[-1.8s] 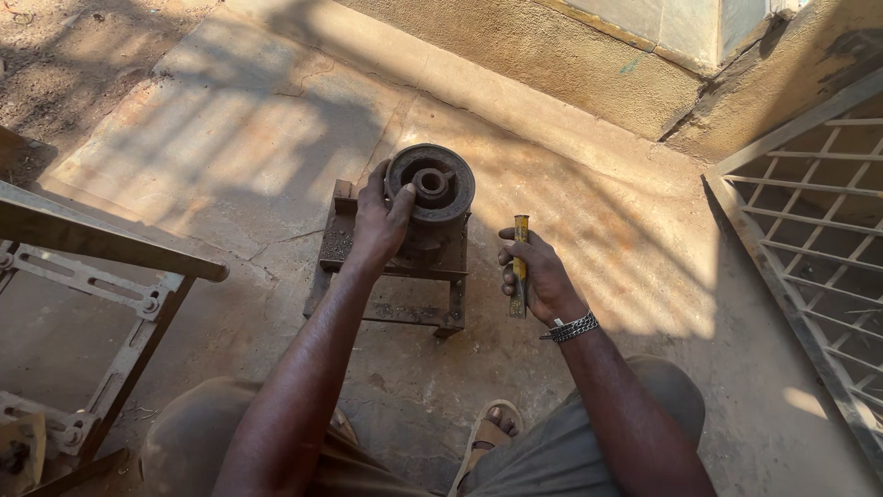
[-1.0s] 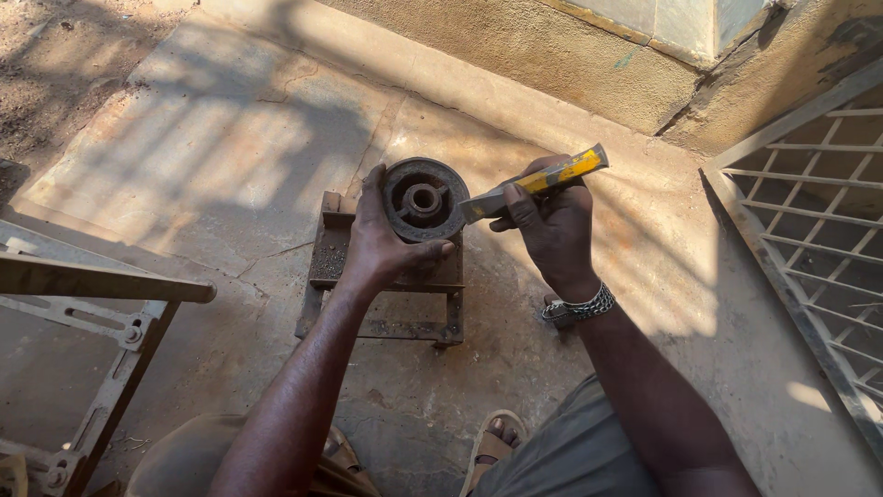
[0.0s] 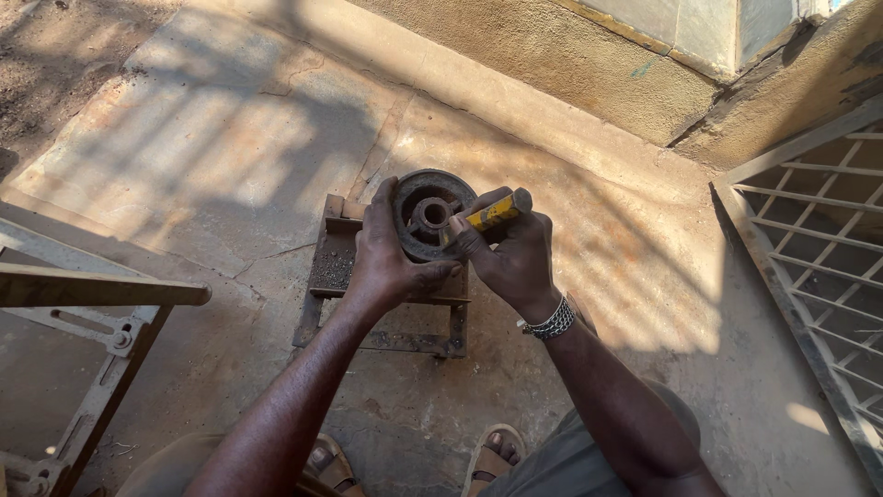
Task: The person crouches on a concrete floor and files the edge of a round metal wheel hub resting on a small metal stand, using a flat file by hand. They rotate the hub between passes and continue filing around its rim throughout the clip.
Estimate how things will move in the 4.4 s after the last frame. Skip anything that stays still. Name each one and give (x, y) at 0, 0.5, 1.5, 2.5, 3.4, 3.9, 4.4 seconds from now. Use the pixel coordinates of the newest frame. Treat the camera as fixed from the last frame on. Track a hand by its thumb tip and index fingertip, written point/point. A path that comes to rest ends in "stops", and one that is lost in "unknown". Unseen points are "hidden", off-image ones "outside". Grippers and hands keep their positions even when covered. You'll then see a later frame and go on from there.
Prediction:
yellow-handled flat metal tool: (487, 217) (486, 222) (492, 227) (495, 219) (535, 226) (531, 220) (535, 217)
right hand: (458, 223)/(472, 211) (458, 229)/(469, 220) (470, 230)/(479, 217) (477, 225)/(487, 214) (490, 228)/(503, 212) stops

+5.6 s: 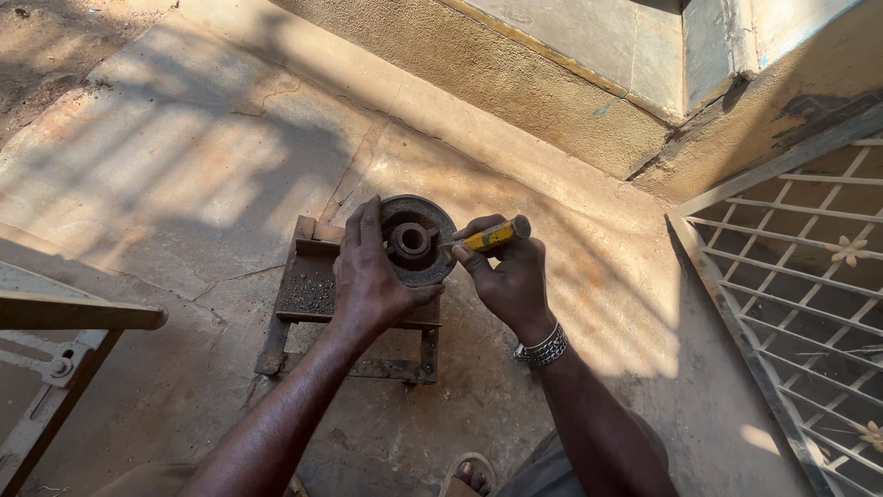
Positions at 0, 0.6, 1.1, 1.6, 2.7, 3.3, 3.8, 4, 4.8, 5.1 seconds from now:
yellow-handled flat metal tool: (487, 239) (502, 241) (501, 242) (493, 233) (513, 226) (512, 246) (519, 230) (513, 234) (512, 231) (536, 237)
left hand: (440, 291)/(367, 198) (439, 291)/(371, 197) (441, 291)/(374, 198) (440, 294)/(377, 198) (440, 293)/(377, 201) (442, 291)/(378, 197) (443, 293)/(381, 197) (444, 290)/(384, 195) (451, 289)/(390, 193) (455, 288)/(393, 194)
right hand: (463, 248)/(474, 233) (465, 249)/(476, 233) (465, 251)/(476, 235) (461, 247)/(471, 229) (469, 227)/(483, 216) (466, 241)/(483, 228) (480, 231)/(495, 217) (476, 242)/(486, 226) (474, 238)/(486, 222) (492, 229)/(508, 216)

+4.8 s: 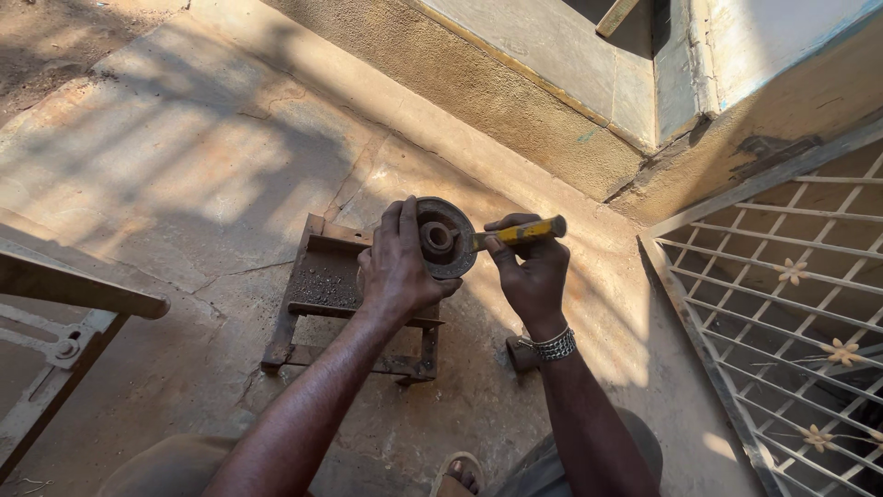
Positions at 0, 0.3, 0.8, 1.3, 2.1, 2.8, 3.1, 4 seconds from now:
yellow-handled flat metal tool: (520, 233) (543, 239) (538, 240) (541, 238) (544, 234) (534, 224) (544, 232) (521, 222)
right hand: (486, 238)/(497, 224) (504, 231)/(518, 220) (499, 233)/(513, 221) (502, 230)/(517, 218) (501, 225)/(515, 214) (498, 223)/(510, 212) (503, 224)/(517, 214) (493, 226)/(503, 214)

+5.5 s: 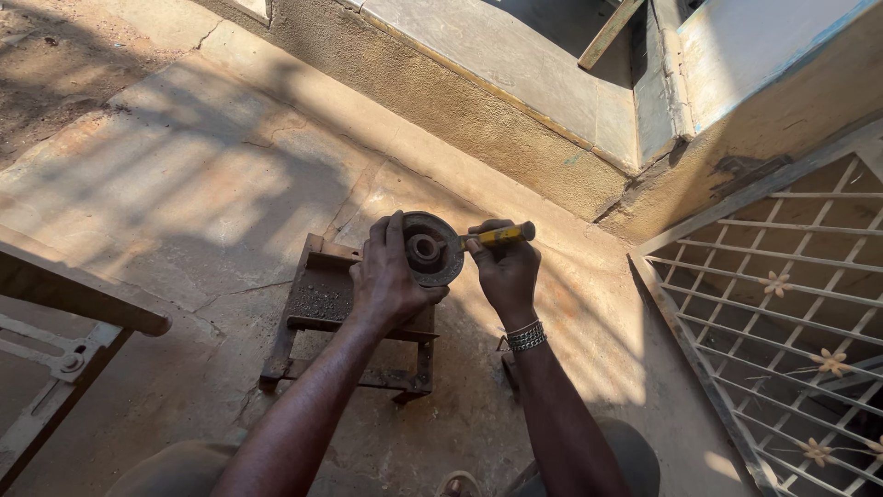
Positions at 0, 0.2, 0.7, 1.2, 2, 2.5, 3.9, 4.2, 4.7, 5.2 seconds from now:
yellow-handled flat metal tool: (497, 237) (491, 241) (492, 250) (494, 248) (507, 254) (509, 256) (476, 254) (487, 254) (499, 263) (499, 258)
right hand: (473, 242)/(482, 231) (476, 242)/(486, 231) (472, 251)/(485, 240) (472, 251)/(482, 239) (473, 257)/(483, 244) (470, 256)/(479, 243) (446, 263)/(454, 251) (443, 256)/(457, 244) stops

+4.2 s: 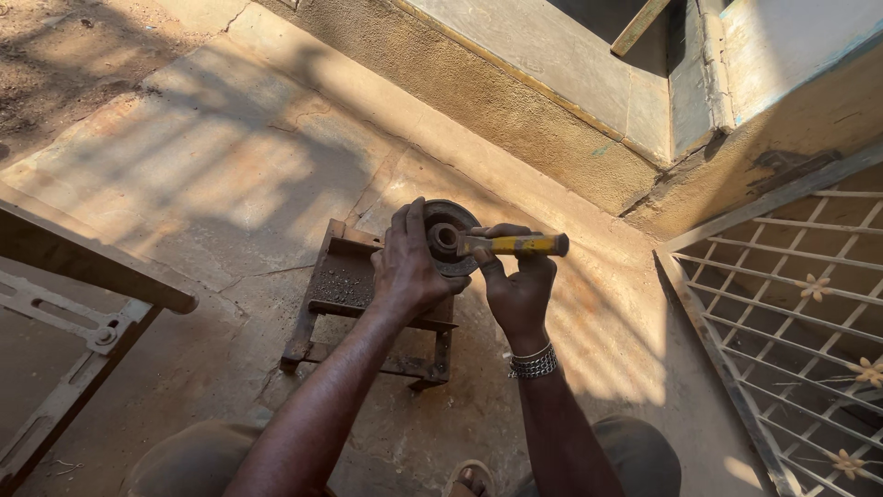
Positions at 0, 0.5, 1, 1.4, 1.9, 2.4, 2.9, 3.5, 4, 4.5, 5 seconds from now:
round metal wheel hub: (446, 239) (446, 238) (446, 238) (445, 238) (445, 239) (442, 243) (429, 259) (433, 257) (430, 254) stops
yellow-handled flat metal tool: (513, 246) (525, 256) (525, 251) (496, 240) (522, 254) (515, 263) (515, 248) (537, 253) (548, 258) stops
left hand: (467, 284)/(416, 199) (469, 276)/(421, 197) (467, 279)/(418, 198) (468, 279)/(414, 200) (459, 288)/(418, 195) (450, 295)/(415, 188) (453, 315)/(400, 215) (462, 303)/(417, 210) (455, 306)/(418, 205) (452, 302)/(436, 199) (452, 301)/(421, 204)
right hand: (468, 247)/(483, 234) (478, 249)/(493, 238) (475, 246)/(489, 233) (465, 249)/(474, 236) (492, 257)/(498, 250) (503, 261)/(493, 263) (508, 244)/(494, 250) (521, 251)/(516, 245) (514, 261)/(526, 248) (527, 254)/(523, 248) (532, 256)/(525, 249)

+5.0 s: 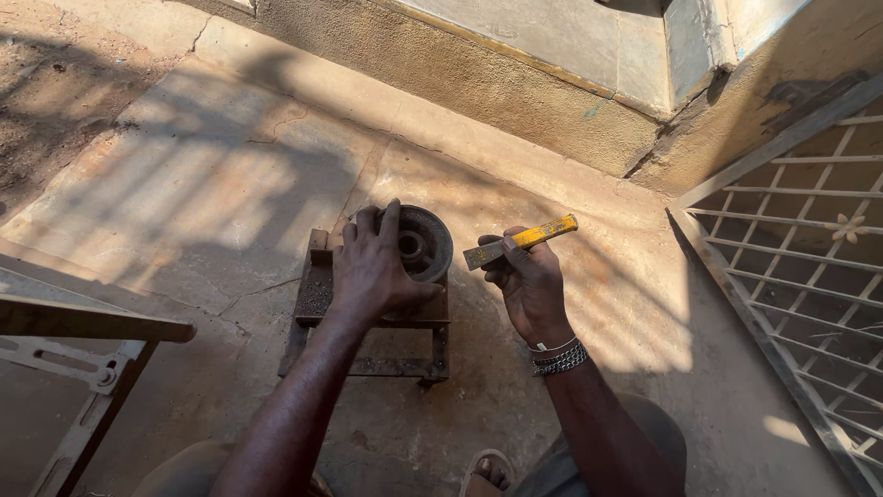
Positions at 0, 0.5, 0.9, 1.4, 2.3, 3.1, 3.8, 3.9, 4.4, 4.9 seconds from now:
yellow-handled flat metal tool: (521, 242) (497, 231) (494, 226) (490, 217) (487, 223) (492, 214) (473, 215) (488, 222) (511, 213) (511, 210)
right hand: (510, 240)/(503, 233) (466, 232)/(479, 219) (470, 222)/(483, 211) (463, 216)/(475, 206) (456, 220)/(463, 207) (462, 218)/(472, 208) (452, 220)/(460, 210) (452, 220)/(461, 208) (467, 207)/(479, 197) (465, 206)/(475, 194)

